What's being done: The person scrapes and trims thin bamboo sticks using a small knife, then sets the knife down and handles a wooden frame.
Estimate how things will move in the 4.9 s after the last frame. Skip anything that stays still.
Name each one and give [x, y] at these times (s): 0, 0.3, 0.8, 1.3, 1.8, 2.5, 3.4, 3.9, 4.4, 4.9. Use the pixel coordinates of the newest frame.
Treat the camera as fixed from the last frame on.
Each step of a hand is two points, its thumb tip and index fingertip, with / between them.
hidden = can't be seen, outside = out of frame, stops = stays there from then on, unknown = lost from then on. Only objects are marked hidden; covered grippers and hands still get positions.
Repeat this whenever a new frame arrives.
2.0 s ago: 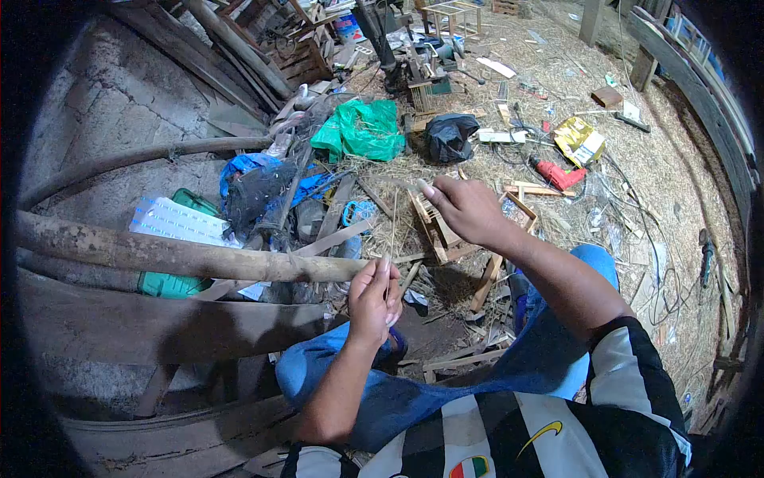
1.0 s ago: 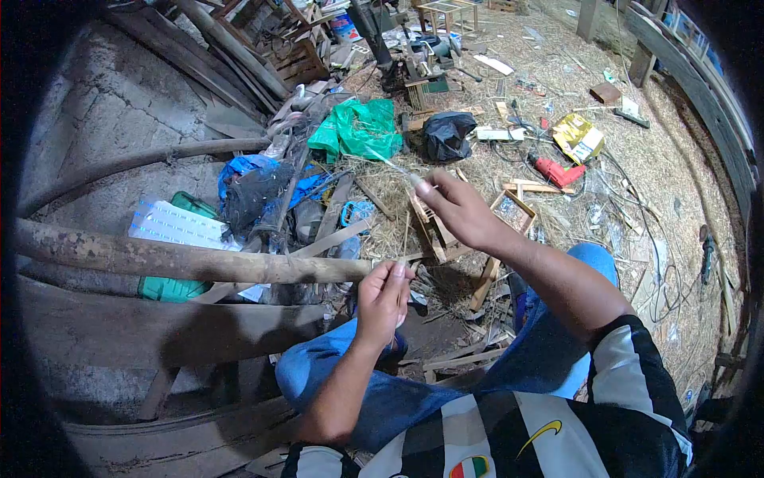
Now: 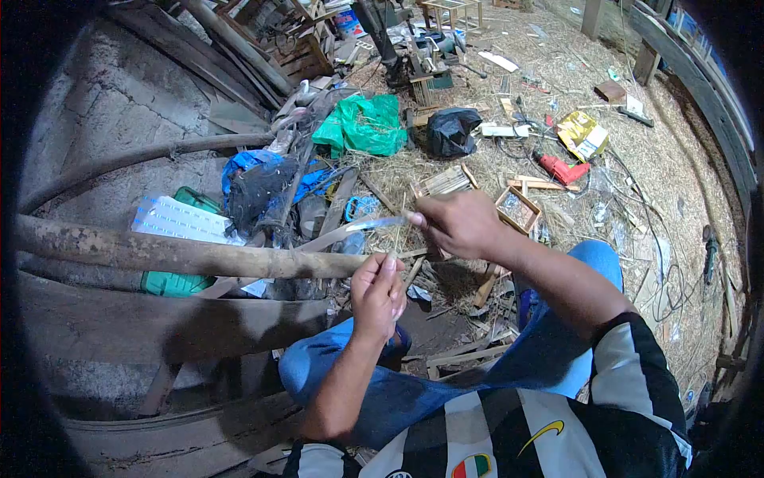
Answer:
small knife: [389, 221] [399, 211] [415, 190] [420, 166] [399, 200] [395, 213] [393, 235] [387, 244] [400, 208] [434, 154]
thin bamboo stick: [396, 243] [395, 241] [397, 245] [419, 240] [396, 236] [392, 259] [400, 258] [397, 265] [396, 260] [414, 252]
left hand: [389, 257]/[400, 267] [388, 259]/[399, 271] [388, 265]/[399, 274] [405, 259]/[421, 266] [388, 254]/[406, 260] [387, 255]/[400, 262] [396, 258]/[405, 266] [395, 256]/[403, 262] [391, 258]/[402, 266] [410, 257]/[423, 266]
right hand: [419, 220]/[432, 216] [417, 212]/[433, 209] [428, 193]/[442, 194] [416, 193]/[430, 209] [425, 209]/[436, 201] [425, 221]/[436, 215] [417, 234]/[426, 227] [415, 244]/[428, 235] [424, 214]/[434, 209] [425, 182]/[428, 193]

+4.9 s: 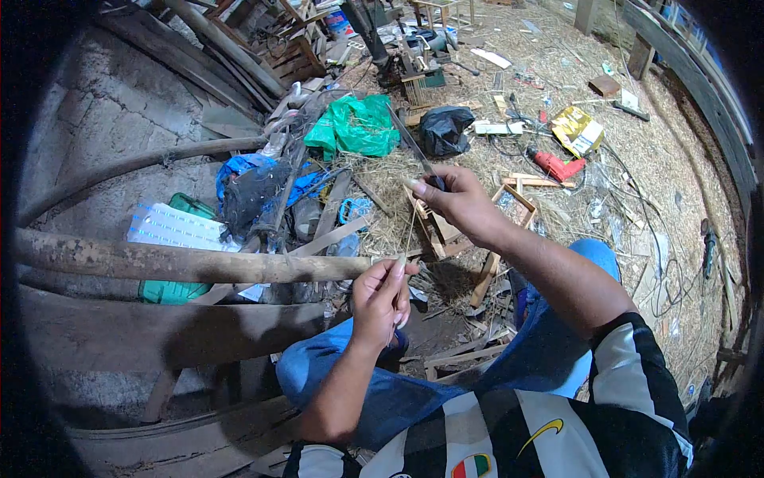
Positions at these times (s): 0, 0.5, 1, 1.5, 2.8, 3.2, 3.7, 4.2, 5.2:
small knife: [421, 158] [376, 257] [391, 210] [403, 197] [385, 227] [396, 198] [388, 219] [374, 260] [375, 256]
thin bamboo stick: [403, 258] [382, 269] [386, 258] [388, 261] [385, 287] [384, 288] [398, 290] [387, 299] [382, 304]
left hand: [399, 263]/[413, 272] [380, 261]/[394, 266] [381, 264]/[396, 273] [380, 265]/[394, 275] [384, 259]/[397, 260] [385, 264]/[400, 268] [398, 264]/[413, 269] [384, 264]/[397, 266] [379, 265]/[396, 276]
right hand: [413, 187]/[416, 197] [404, 258]/[414, 247] [411, 217]/[423, 213] [417, 202]/[432, 203] [409, 233]/[423, 226] [414, 203]/[431, 204] [401, 234]/[403, 228] [402, 260]/[411, 248] [400, 251]/[413, 244]

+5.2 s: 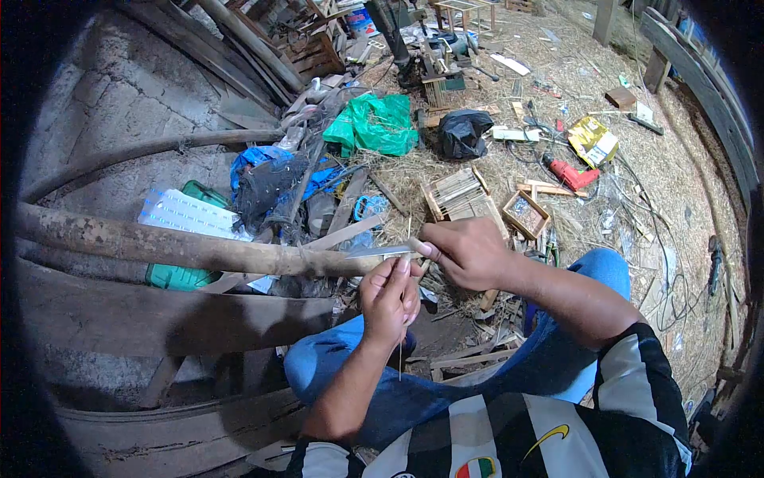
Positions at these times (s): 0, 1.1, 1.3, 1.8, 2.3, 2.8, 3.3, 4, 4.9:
small knife: [399, 250] [409, 228] [423, 205] [401, 254] [411, 232] [418, 219] [401, 258] [401, 254] [423, 209]
right hand: [424, 247]/[436, 241] [429, 227]/[441, 227] [439, 211]/[450, 211] [425, 255]/[438, 247] [432, 234]/[444, 231] [437, 220]/[450, 221] [425, 261]/[438, 251] [422, 254]/[432, 246] [434, 216]/[445, 223]

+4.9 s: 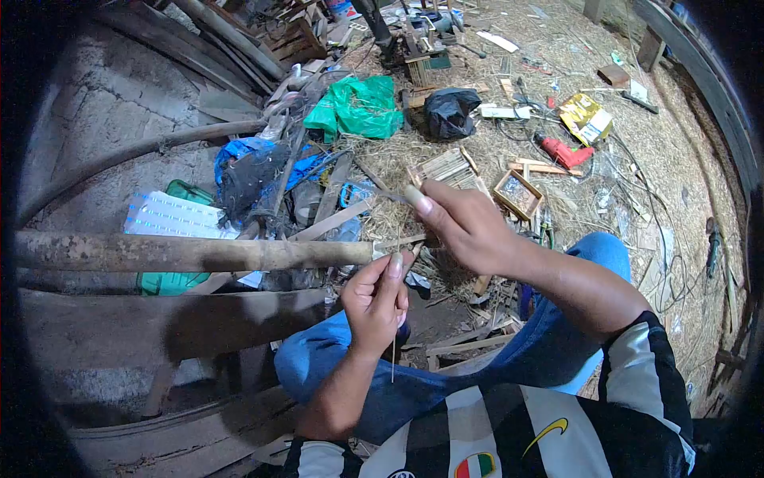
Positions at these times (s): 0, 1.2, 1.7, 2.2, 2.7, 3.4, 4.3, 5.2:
small knife: [401, 200] [391, 204] [410, 177] [400, 205] [390, 233] [399, 193] [425, 137] [378, 244]
thin bamboo stick: [396, 293] [386, 289] [399, 285] [396, 265] [385, 253] [391, 252] [409, 256] [381, 254]
left hand: [395, 262]/[408, 256] [386, 265]/[389, 250] [403, 262]/[418, 258] [395, 264]/[411, 266] [380, 261]/[399, 264] [385, 262]/[403, 268] [404, 266]/[418, 265] [378, 260]/[393, 256]
right hand: [413, 208]/[428, 214] [416, 217]/[436, 214] [407, 210]/[417, 217] [433, 171]/[438, 169] [417, 243]/[421, 228] [421, 205]/[434, 202] [418, 175]/[429, 193] [410, 245]/[423, 235]

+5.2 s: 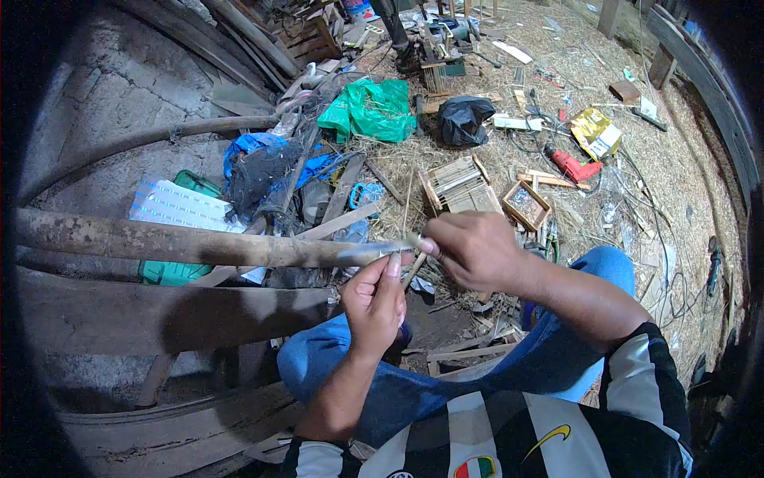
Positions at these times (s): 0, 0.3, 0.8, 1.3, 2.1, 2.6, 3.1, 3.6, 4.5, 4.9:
small knife: [396, 246] [408, 220] [415, 203] [405, 224] [407, 219] [417, 201] [422, 194] [457, 137] [407, 212] [404, 218]
thin bamboo stick: [398, 256] [399, 255] [412, 255] [411, 236] [406, 238] [412, 240] [413, 242] [433, 242] [323, 239] [390, 263]
left hand: [395, 262]/[409, 259] [394, 263]/[412, 260] [401, 267]/[422, 270] [411, 254]/[421, 247] [403, 256]/[407, 245] [408, 262]/[413, 249] [409, 265]/[414, 254] [420, 268]/[433, 264] [359, 243]/[366, 240] [365, 245]/[383, 249]
right hand: [428, 249]/[441, 239] [434, 221]/[448, 220] [433, 206]/[423, 197] [429, 229]/[438, 221] [436, 222]/[450, 217] [440, 209]/[451, 208] [438, 201]/[449, 201] [446, 165]/[456, 181] [405, 249]/[419, 267] [406, 253]/[408, 277]

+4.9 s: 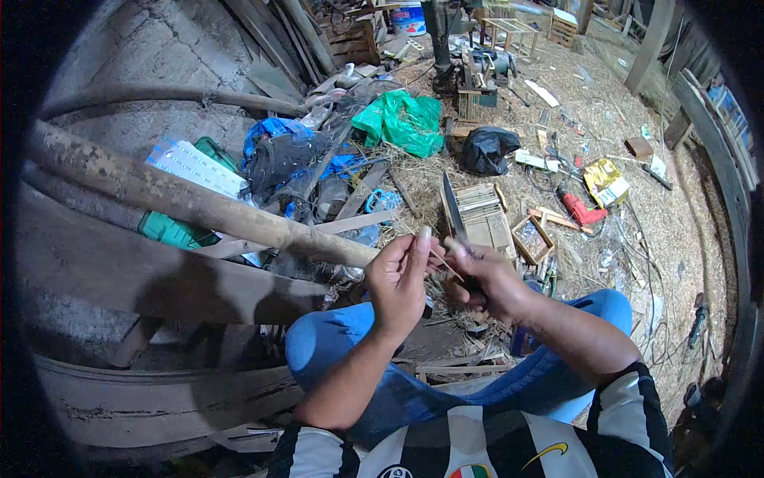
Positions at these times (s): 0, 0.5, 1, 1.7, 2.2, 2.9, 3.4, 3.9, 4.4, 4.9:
small knife: [457, 221] [489, 134] [490, 124] [477, 158] [436, 163] [435, 179] [451, 154] [482, 123] [451, 161] [441, 172]
thin bamboo stick: [439, 258] [454, 215] [471, 186] [450, 185] [433, 164] [440, 168] [444, 174] [462, 186] [445, 180] [439, 181]
left hand: [423, 237]/[435, 245] [454, 241]/[460, 241] [468, 204]/[467, 196] [448, 199]/[450, 197] [429, 192]/[431, 184] [431, 199]/[434, 186] [437, 197]/[441, 191] [451, 207]/[455, 207] [438, 197]/[439, 188] [432, 200]/[434, 188]
right hand: [454, 252]/[450, 275] [462, 181]/[465, 188] [470, 152]/[477, 175] [469, 153]/[472, 168] [460, 172]/[462, 170] [463, 186]/[468, 176] [469, 170]/[474, 168] [478, 144]/[472, 155] [470, 167]/[477, 175] [464, 178]/[474, 178]

